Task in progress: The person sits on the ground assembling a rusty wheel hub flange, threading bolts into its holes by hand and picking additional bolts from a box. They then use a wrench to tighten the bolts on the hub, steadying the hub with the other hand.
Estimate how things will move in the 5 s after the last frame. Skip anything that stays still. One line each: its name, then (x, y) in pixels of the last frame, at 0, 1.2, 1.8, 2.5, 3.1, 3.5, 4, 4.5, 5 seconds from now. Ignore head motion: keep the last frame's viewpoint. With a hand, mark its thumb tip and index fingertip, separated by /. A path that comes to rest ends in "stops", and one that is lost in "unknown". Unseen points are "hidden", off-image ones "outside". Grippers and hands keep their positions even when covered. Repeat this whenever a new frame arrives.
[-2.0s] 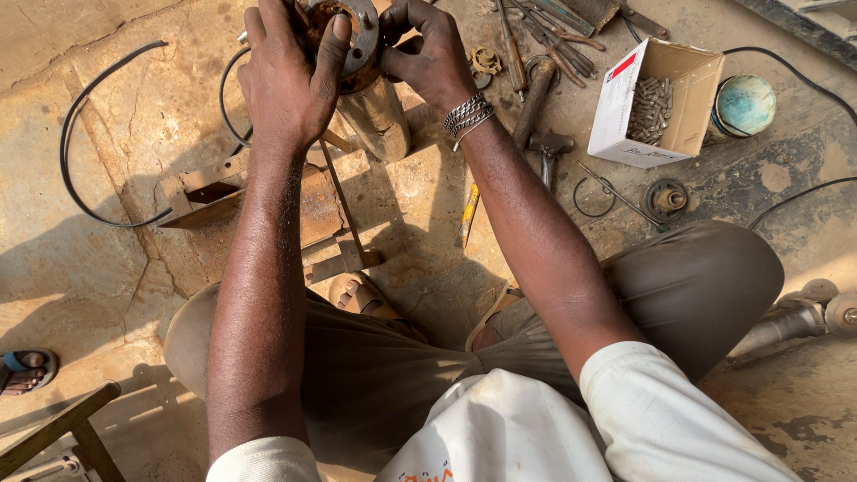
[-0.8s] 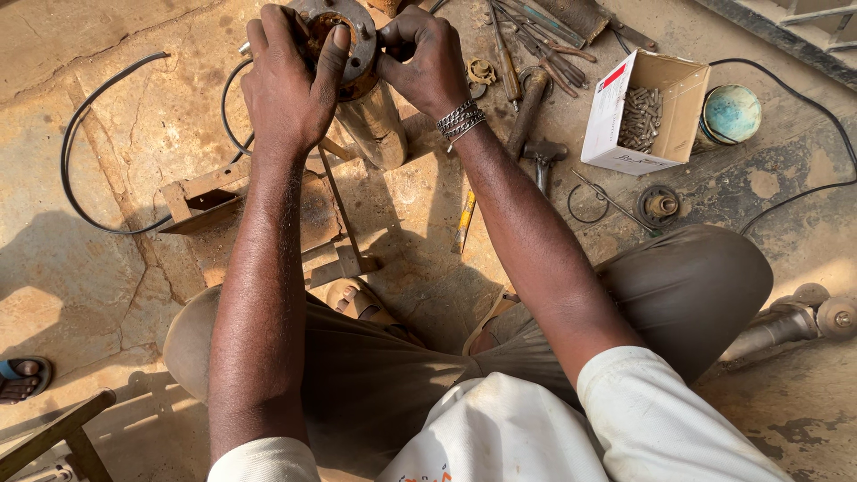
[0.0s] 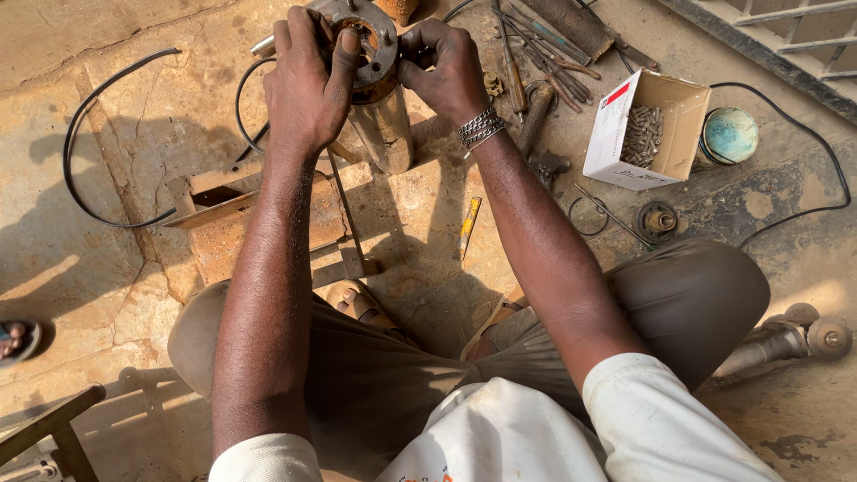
rusty metal hub flange with cylindrical body: (371, 83) (373, 83) (373, 82) (376, 81) (364, 73) (369, 68) (391, 88) (382, 84) (383, 82)
small metal bolt: hidden hidden hidden hidden hidden (459, 128) (463, 70) (415, 90) (407, 80)
left hand: (353, 43)/(319, 32) (355, 41)/(325, 31) (354, 42)/(326, 22) (361, 43)/(330, 16) (377, 90)/(355, 0) (383, 109)/(364, 21) (400, 85)/(379, 47) (394, 83)/(378, 32) (393, 59)/(354, 19)
right hand: (387, 61)/(401, 52) (387, 65)/(395, 47) (388, 61)/(397, 51) (392, 52)/(398, 48) (475, 107)/(472, 96) (452, 121)/(456, 115) (460, 69)/(464, 56) (405, 97)/(413, 85) (400, 80)/(405, 72)

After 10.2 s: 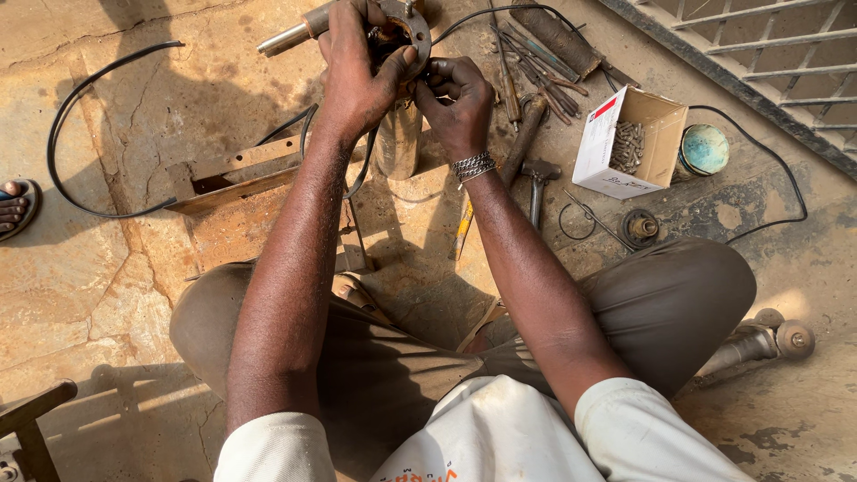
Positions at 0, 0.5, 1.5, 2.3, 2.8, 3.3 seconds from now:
left hand: (411, 56)/(379, 19) (410, 55)/(378, 20) (407, 57)/(377, 23) (392, 61)/(364, 30) (393, 62)/(366, 32) (389, 66)/(371, 34)
right hand: (415, 75)/(425, 66) (414, 75)/(422, 66) (408, 78)/(419, 71) (406, 81)/(416, 81) (406, 85)/(413, 80) (401, 87)/(412, 92)

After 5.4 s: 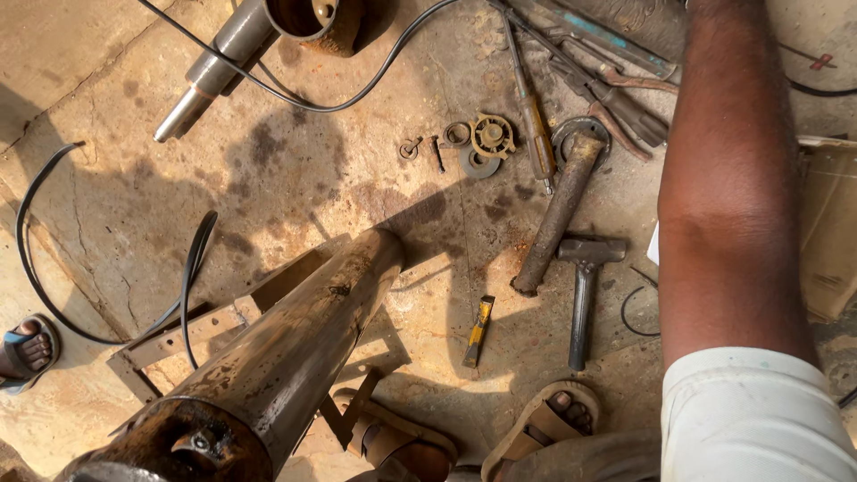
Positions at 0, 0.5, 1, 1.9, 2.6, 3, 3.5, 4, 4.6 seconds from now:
rusty metal hub flange with cylindrical body: hidden (230, 419) (254, 380) (281, 317) (278, 324) (278, 340) (280, 345) (281, 337) (275, 349)
silver combination wrench: hidden outside (524, 257) (410, 310) (328, 439) (411, 354) (434, 306) (406, 263) (433, 329)

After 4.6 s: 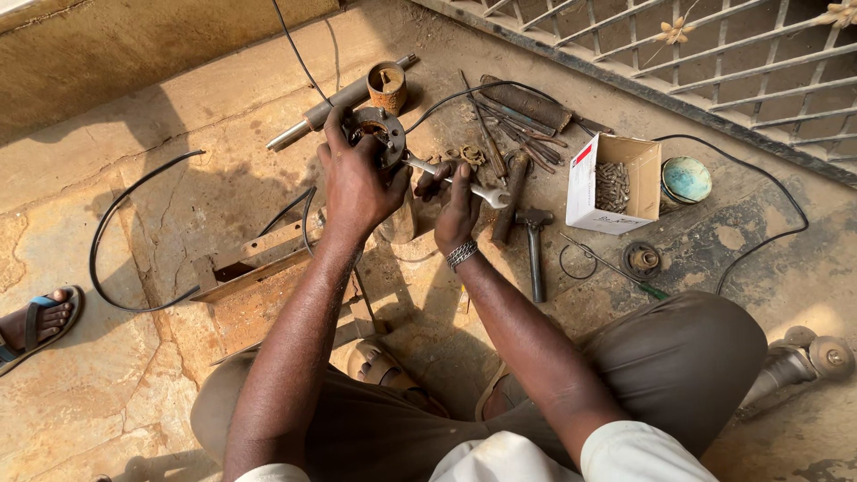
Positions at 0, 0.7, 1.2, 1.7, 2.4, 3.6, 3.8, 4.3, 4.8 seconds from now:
silver combination wrench: (458, 179) (475, 175) (466, 171) (448, 134) (461, 153) (454, 130) (440, 201) (462, 134) (438, 204)
right hand: (465, 163)/(449, 161) (493, 159)/(464, 175) (484, 154)/(455, 168) (452, 108)/(434, 137) (472, 132)/(442, 150) (457, 98)/(440, 127) (430, 182)/(421, 183) (469, 105)/(441, 131) (435, 200)/(423, 194)

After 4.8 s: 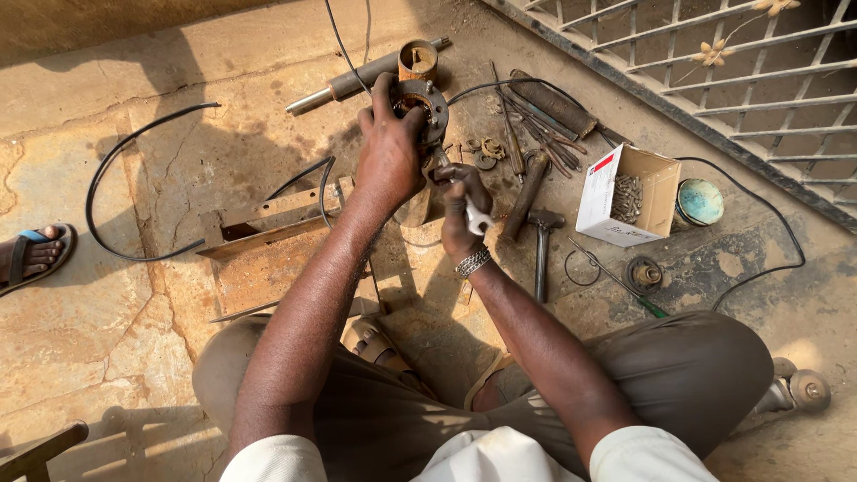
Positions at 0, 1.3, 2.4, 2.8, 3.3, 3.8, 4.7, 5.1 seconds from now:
silver combination wrench: (462, 190) (494, 136) (486, 110) (467, 185) (489, 108) (472, 181) (491, 106) (491, 106)
right hand: (461, 185)/(447, 179) (522, 111)/(484, 131) (500, 74)/(481, 100) (479, 180)/(461, 176) (502, 80)/(487, 110) (483, 162)/(462, 168) (504, 73)/(489, 95) (503, 75)/(488, 103)

